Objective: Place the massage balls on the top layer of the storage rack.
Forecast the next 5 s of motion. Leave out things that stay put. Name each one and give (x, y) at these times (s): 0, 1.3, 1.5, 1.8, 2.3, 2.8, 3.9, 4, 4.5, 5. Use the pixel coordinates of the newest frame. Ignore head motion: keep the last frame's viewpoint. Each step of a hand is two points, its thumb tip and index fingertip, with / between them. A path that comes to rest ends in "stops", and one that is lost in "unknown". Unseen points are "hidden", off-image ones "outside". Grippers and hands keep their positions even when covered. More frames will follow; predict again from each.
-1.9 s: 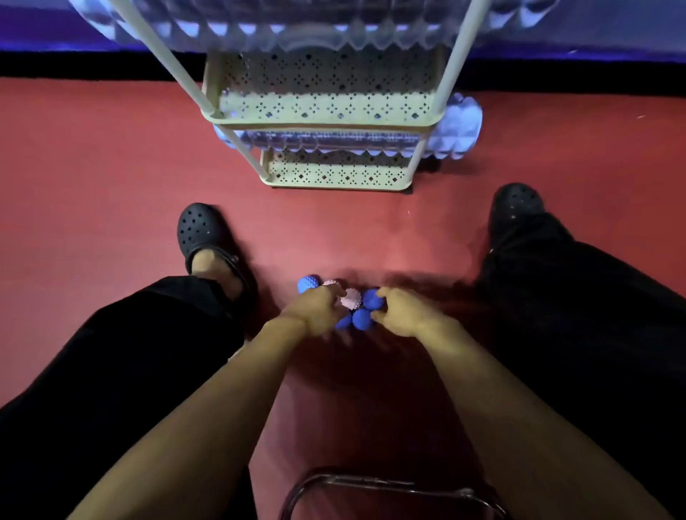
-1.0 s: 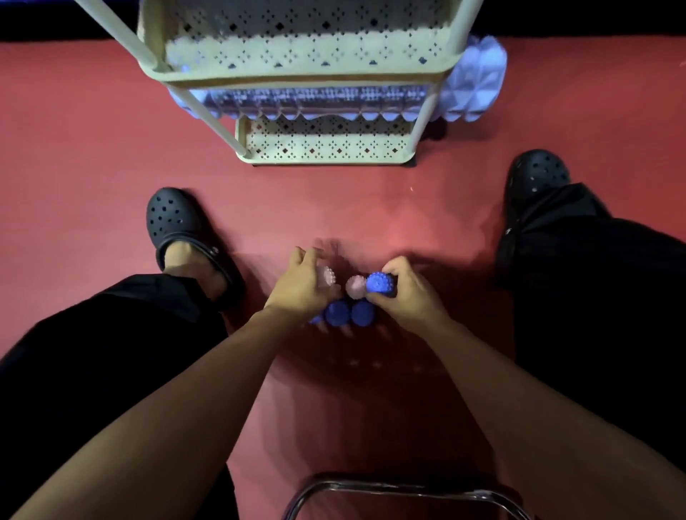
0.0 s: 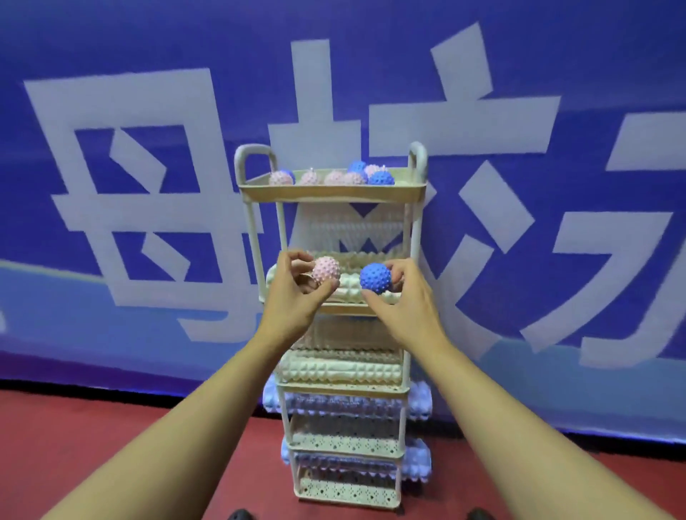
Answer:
pink spiky massage ball: (326, 270) hidden hidden hidden (306, 182) stops
blue spiky massage ball: (375, 278) hidden hidden hidden (356, 173) stops
blue spiky massage ball: outside outside outside outside outside outside outside outside outside (329, 491)
left hand: (337, 282)/(312, 266) (311, 163)/(307, 170) (312, 163)/(309, 172) (314, 151)/(311, 147) (321, 252)/(317, 242) outside/(335, 516) outside outside outside (347, 499)/(339, 503)
right hand: (366, 295)/(390, 284) (337, 160)/(343, 171) (335, 158)/(348, 178) (335, 148)/(345, 159) (351, 263)/(349, 250) outside outside outside outside (371, 514)/(387, 511)

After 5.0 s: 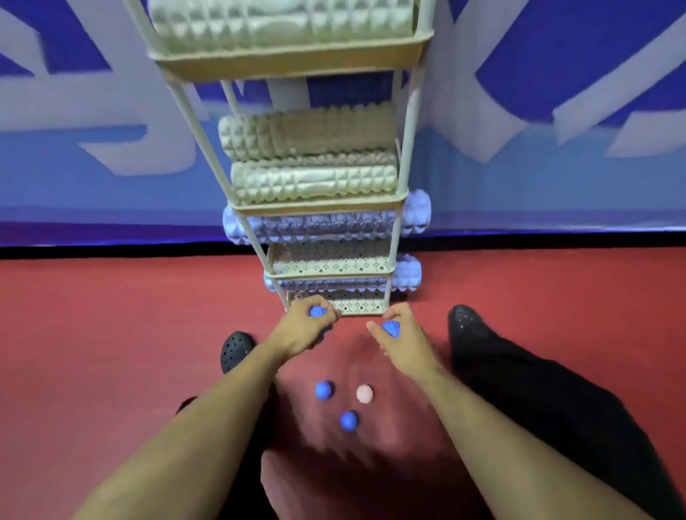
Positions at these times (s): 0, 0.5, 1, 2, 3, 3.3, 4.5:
blue spiky massage ball: (317, 312) outside hidden outside stops
blue spiky massage ball: (391, 329) outside outside outside outside outside outside
left hand: (339, 316)/(330, 321) outside unknown
right hand: (366, 326)/(383, 322) outside outside outside outside outside (354, 410)/(349, 392)

